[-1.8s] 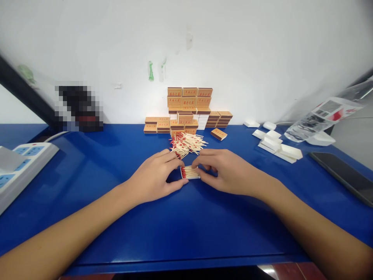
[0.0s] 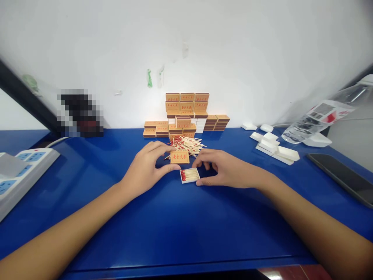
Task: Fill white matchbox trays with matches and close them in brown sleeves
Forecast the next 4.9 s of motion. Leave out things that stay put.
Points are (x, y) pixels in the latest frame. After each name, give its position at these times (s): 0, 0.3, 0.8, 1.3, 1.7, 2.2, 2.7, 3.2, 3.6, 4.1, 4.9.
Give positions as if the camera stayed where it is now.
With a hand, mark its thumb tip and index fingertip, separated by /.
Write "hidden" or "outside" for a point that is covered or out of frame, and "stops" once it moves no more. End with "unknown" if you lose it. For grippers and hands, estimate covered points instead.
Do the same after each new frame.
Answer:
white matchbox tray: (190, 175) (201, 157) (200, 154) (199, 149) (196, 149) (188, 139) hidden hidden hidden hidden hidden
brown matchbox sleeve: (180, 157) (178, 155) (181, 157) (180, 152) (181, 151) (177, 142) (151, 127) (151, 125) stops
white matchbox tray: (269, 145) (269, 145) (269, 145) (269, 145) (269, 145) (269, 145) (269, 145) (269, 145) (267, 145) (265, 144) (188, 178)
left hand: (180, 167)/(177, 151) (179, 164)/(175, 148) (180, 167)/(178, 148) (180, 161)/(177, 145) (180, 160)/(177, 144) (177, 152)/(172, 137) (150, 133)/(145, 123) (148, 131)/(143, 130) (154, 131)/(151, 134) (162, 145)/(160, 146) (185, 187)/(182, 176)
right hand: (198, 185)/(195, 171) (207, 166)/(202, 154) (206, 161)/(201, 149) (203, 154)/(200, 144) (199, 154)/(197, 144) (197, 148)/(211, 121) (197, 147)/(197, 131) (201, 150)/(197, 150) (250, 133)/(254, 134) (262, 149)/(269, 144) (190, 143)/(190, 142)

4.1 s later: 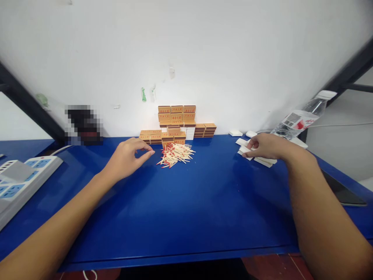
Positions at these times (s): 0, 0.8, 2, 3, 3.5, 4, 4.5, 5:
white matchbox tray: (247, 150) (177, 181) (174, 177) (177, 178) (177, 178) (176, 179) (177, 179) (177, 182)
bunch of red-tipped matches: hidden hidden (182, 148) (175, 166) (177, 178) (176, 179) (177, 179) (177, 182)
left hand: (154, 152)/(152, 153) (174, 189)/(172, 179) (172, 185)/(169, 176) (174, 186)/(170, 178) (175, 186)/(171, 178) (176, 186)/(170, 178) stops
right hand: (244, 155)/(250, 150) (180, 150)/(180, 150) (183, 150)/(187, 151) (175, 169)/(181, 172) (183, 178)/(184, 177) (184, 177)/(185, 180) (183, 176)/(184, 181) (184, 181)/(188, 186)

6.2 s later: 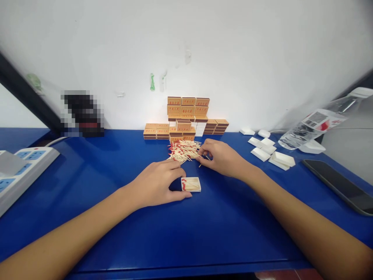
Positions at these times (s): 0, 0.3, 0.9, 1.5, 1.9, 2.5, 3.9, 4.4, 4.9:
bunch of red-tipped matches: (196, 155) (200, 156) (208, 154) (188, 180) (186, 182) (187, 182) (189, 181) (190, 182) hidden
right hand: (198, 158)/(201, 159) (205, 159)/(207, 161) (215, 157)/(218, 158) (194, 184)/(194, 181) (187, 183)/(192, 186) (192, 182)/(190, 187) (198, 184)/(202, 187) (200, 178)/(202, 181) (190, 181)/(194, 184)

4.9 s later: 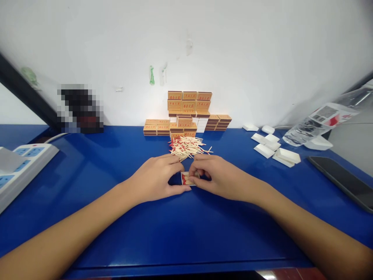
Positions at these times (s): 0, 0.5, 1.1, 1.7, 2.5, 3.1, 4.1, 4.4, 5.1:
red-tipped match: hidden (209, 162) (195, 164) (192, 161) hidden hidden hidden hidden hidden
red-tipped match: hidden hidden hidden hidden (208, 154) (203, 163) (196, 177) (195, 176) hidden
left hand: (190, 187)/(180, 177) (190, 187)/(182, 176) (197, 207)/(179, 184) (194, 195)/(178, 186) (197, 194)/(184, 175) (199, 192)/(187, 173) (191, 184)/(188, 175) (190, 184)/(187, 175) (191, 186)/(190, 177)
right hand: (191, 178)/(194, 181) (211, 161)/(210, 161) (194, 165)/(201, 174) (193, 161)/(207, 173) (209, 157)/(213, 157) (208, 161)/(212, 165) (206, 173)/(208, 175) (201, 174)/(204, 178) (210, 151)/(209, 153)

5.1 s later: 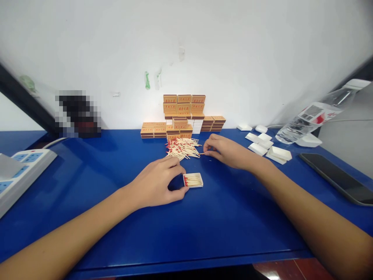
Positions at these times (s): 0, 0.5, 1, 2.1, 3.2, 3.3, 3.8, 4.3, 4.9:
red-tipped match: (203, 154) (187, 168) (190, 177) hidden hidden hidden hidden hidden hidden
right hand: (206, 152)/(205, 154) (191, 168)/(195, 173) (195, 175)/(196, 178) (192, 180)/(198, 183) (205, 160)/(209, 157) (205, 161)/(208, 159) (208, 162)/(212, 161) (200, 163)/(208, 164) (206, 165)/(211, 165)

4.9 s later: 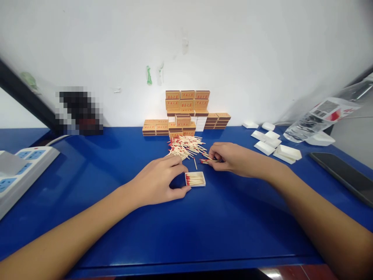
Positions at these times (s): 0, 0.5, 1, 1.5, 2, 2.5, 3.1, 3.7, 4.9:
bunch of red-tipped matches: (206, 162) (196, 174) (198, 175) (199, 175) (197, 177) (196, 177) (196, 179) (196, 180) (194, 173)
right hand: (209, 163)/(214, 163) (199, 179)/(203, 177) (203, 180)/(206, 173) (206, 182)/(204, 173) (203, 174)/(206, 178) (201, 170)/(205, 174) (201, 172)/(202, 180) (200, 175)/(201, 179) (195, 162)/(195, 164)

